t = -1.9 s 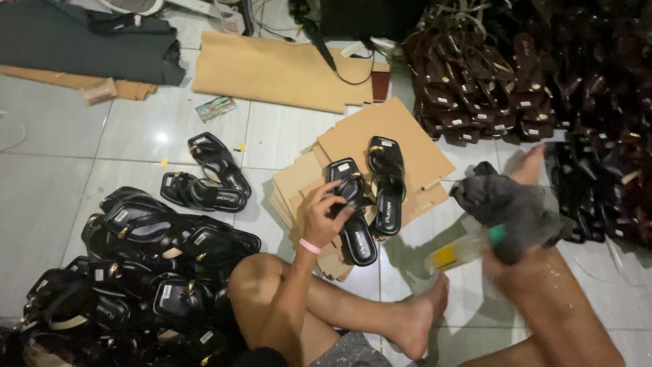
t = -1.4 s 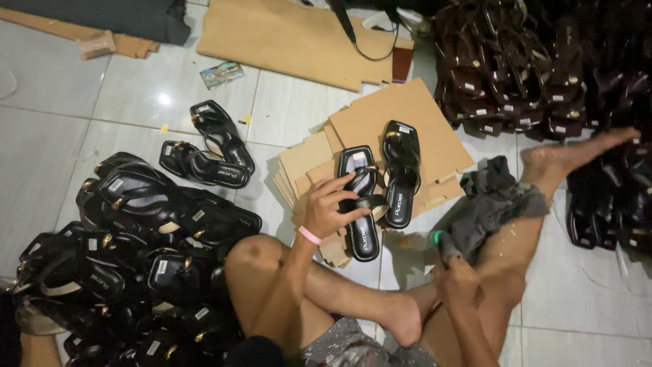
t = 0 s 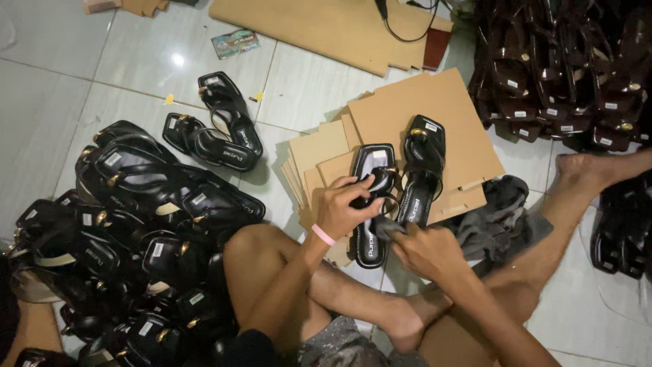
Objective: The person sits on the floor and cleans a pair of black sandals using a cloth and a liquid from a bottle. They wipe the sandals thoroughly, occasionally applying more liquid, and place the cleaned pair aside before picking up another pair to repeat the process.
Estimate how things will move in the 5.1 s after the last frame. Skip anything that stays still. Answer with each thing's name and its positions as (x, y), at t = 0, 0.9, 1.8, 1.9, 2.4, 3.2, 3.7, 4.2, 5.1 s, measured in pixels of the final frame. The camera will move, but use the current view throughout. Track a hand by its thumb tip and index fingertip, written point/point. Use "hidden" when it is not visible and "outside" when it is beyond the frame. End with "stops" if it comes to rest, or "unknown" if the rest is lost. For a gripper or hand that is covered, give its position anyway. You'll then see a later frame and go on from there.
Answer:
black sandal with gold toe ring: (373, 204) (377, 208) (373, 207) (374, 209) (372, 209) (369, 209) (367, 207) (380, 191) (381, 205)
dark gray cloth: (489, 226) (486, 227) (498, 220) (498, 220) (500, 219) (475, 231) (467, 226) stops
left hand: (380, 201)/(364, 197) (377, 195)/(364, 196) (364, 230)/(380, 213) (361, 226)/(379, 215) (361, 225)/(372, 215) (376, 216)/(363, 203) (368, 225)/(360, 203) (392, 211)/(399, 189) (381, 236)/(362, 194)
right hand: (394, 245)/(392, 231) (386, 226)/(393, 224) (431, 223)/(427, 214) (418, 223)/(415, 214) (406, 216)/(399, 207) (377, 243)/(381, 239) (388, 269)/(392, 264) (380, 290)/(391, 282) (385, 269)/(399, 265)

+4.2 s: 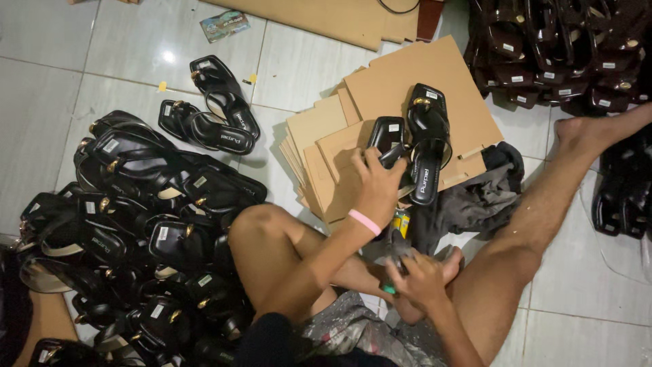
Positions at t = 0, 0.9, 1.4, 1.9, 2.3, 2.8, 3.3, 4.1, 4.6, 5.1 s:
black sandal with gold toe ring: (383, 163) (385, 179) (372, 168) (369, 167) (373, 175) (383, 190) stops
left hand: (396, 183)/(403, 159) (386, 210)/(366, 169) (363, 190)/(356, 172) (361, 189)/(350, 169) (386, 227)/(355, 183) (381, 230)/(364, 185) (377, 230)/(366, 187) (381, 230)/(344, 180) (382, 229)/(343, 178) (380, 228)/(343, 172)
right hand: (388, 263)/(399, 255) (392, 243)/(407, 238) (386, 255)/(390, 249) (394, 257)/(398, 248) (393, 248)/(401, 241) (391, 237)/(401, 236) (395, 230)/(404, 233) (392, 233)/(411, 231) (390, 230)/(409, 228) (396, 229)/(410, 231)

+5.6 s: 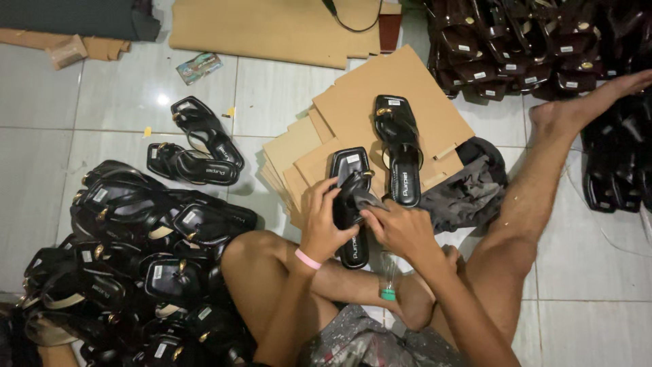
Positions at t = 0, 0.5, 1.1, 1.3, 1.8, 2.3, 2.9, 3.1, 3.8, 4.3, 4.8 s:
black sandal with gold toe ring: (351, 204) (348, 197) (349, 203) (337, 198) (339, 198) (340, 201) (330, 200) (338, 197) (338, 200) (344, 196) (348, 200)
dark gray cloth: (466, 194) (453, 196) (471, 196) (470, 197) (474, 201) (477, 199) (461, 203) (459, 204) (435, 200) (434, 202) (441, 202)
left hand: (355, 225)/(339, 188) (352, 219)/(337, 189) (353, 220)/(333, 189) (353, 211)/(326, 182) (336, 207)/(330, 203) (322, 197)/(320, 203) (304, 192)/(314, 192) (313, 193)/(319, 195) (326, 197)/(319, 211) (346, 200)/(339, 207) (340, 212)/(339, 197)
right hand: (364, 216)/(372, 213) (347, 218)/(358, 216) (381, 198)/(383, 196) (385, 220)/(392, 208) (354, 226)/(361, 219) (345, 236)/(354, 232) (342, 244)/(351, 239) (332, 241)/(344, 233) (351, 245)/(360, 239) (354, 243)/(362, 232) (375, 238)/(378, 233)

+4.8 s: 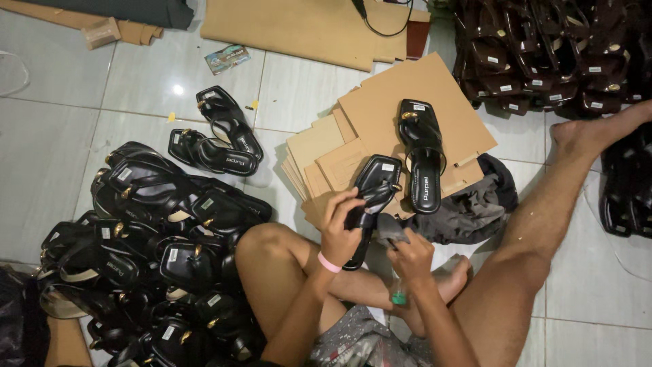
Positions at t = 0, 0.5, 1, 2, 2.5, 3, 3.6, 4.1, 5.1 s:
black sandal with gold toe ring: (370, 204) (366, 205) (358, 204) (378, 209) (378, 209) (378, 209) (378, 209) (347, 225) (338, 227)
black sandal with gold toe ring: (422, 155) (422, 155) (422, 155) (422, 155) (422, 155) (422, 155) (422, 155) (422, 155) (392, 210)
dark gray cloth: (469, 210) (464, 211) (461, 213) (456, 238) stops
left hand: (359, 216)/(360, 201) (352, 216)/(352, 217) (360, 226)/(356, 224) outside outside outside (334, 252)/(314, 237) (354, 244)/(321, 215) (327, 235)/(320, 209)
right hand: (391, 244)/(394, 240) (375, 245)/(375, 233) (369, 240)/(375, 231) outside outside outside (446, 293)/(446, 276) (392, 272)/(404, 248) (393, 251)/(401, 234)

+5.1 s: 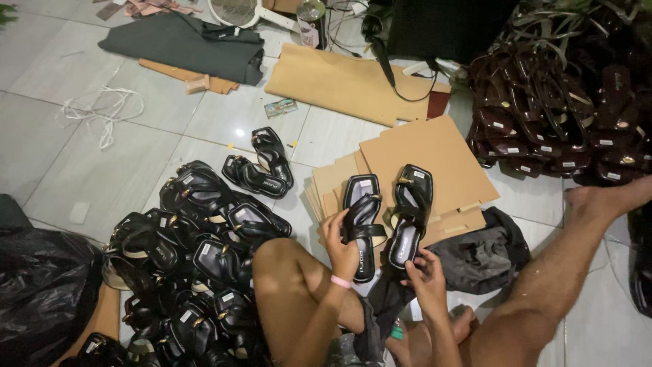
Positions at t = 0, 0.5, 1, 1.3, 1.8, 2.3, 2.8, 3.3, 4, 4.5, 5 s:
black sandal with gold toe ring: (410, 216) (418, 204) stops
dark gray cloth: (471, 257) (471, 257) (471, 257) (471, 257) (474, 263) (477, 289) (479, 272) (471, 260) (480, 250) (469, 257) (472, 234)
clear plastic bottle with green cap: (398, 326) (398, 326) (398, 326) (398, 326) (398, 326) (398, 326) (437, 308) (442, 300) (429, 287) (409, 277) (400, 266)
left hand: (351, 236)/(348, 211) (354, 241)/(352, 211) (363, 236)/(343, 209) (401, 315)/(388, 282) (428, 310)/(423, 294) (409, 324)/(428, 307) (442, 324)/(439, 296) (444, 325)/(441, 299) (464, 331)/(463, 308) (413, 294)/(421, 276) (393, 302)/(396, 277)
right hand: (409, 264)/(419, 250) (425, 263)/(427, 254) (428, 279)/(433, 269) (482, 295)/(482, 287) (443, 327)/(447, 301) (490, 347)/(489, 330) (489, 327)/(506, 305) (454, 320)/(455, 303) (508, 329)/(504, 305) (479, 263)/(468, 257) (405, 236)/(400, 221)

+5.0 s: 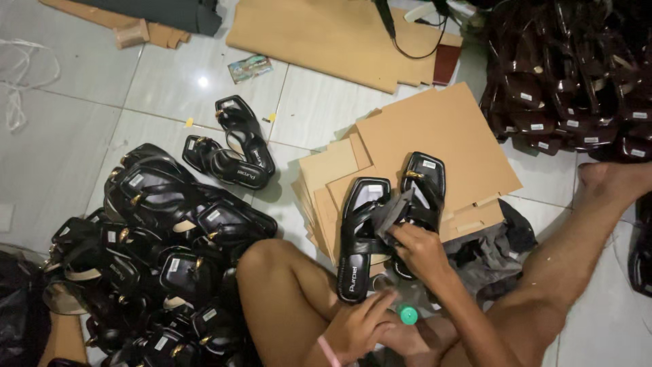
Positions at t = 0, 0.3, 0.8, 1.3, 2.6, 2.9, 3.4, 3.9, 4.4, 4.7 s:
black sandal with gold toe ring: (362, 238) (363, 238) (363, 237) (361, 238) (361, 237) (362, 236) (361, 237) (361, 224) stops
dark gray cloth: (477, 255) (483, 260) (477, 262) (482, 257) (483, 265) (462, 277) (486, 269) (485, 259) (483, 256) (479, 252)
left hand: (386, 326)/(388, 299) (366, 293)/(354, 266) (361, 283)/(351, 255) (359, 283)/(349, 257) (360, 284)/(349, 257) (365, 286)/(349, 256) (431, 288)/(429, 284) (363, 263)/(348, 218) (356, 269)/(355, 223) (354, 268)/(355, 227)
right hand: (398, 248)/(392, 232) (394, 248)/(386, 234) (394, 257)/(380, 242) (403, 255)/(389, 237) (412, 255)/(407, 243) (445, 264)/(426, 244) (440, 299)/(439, 258) (395, 251)/(399, 244) (402, 252)/(399, 241) (397, 246)/(399, 244)

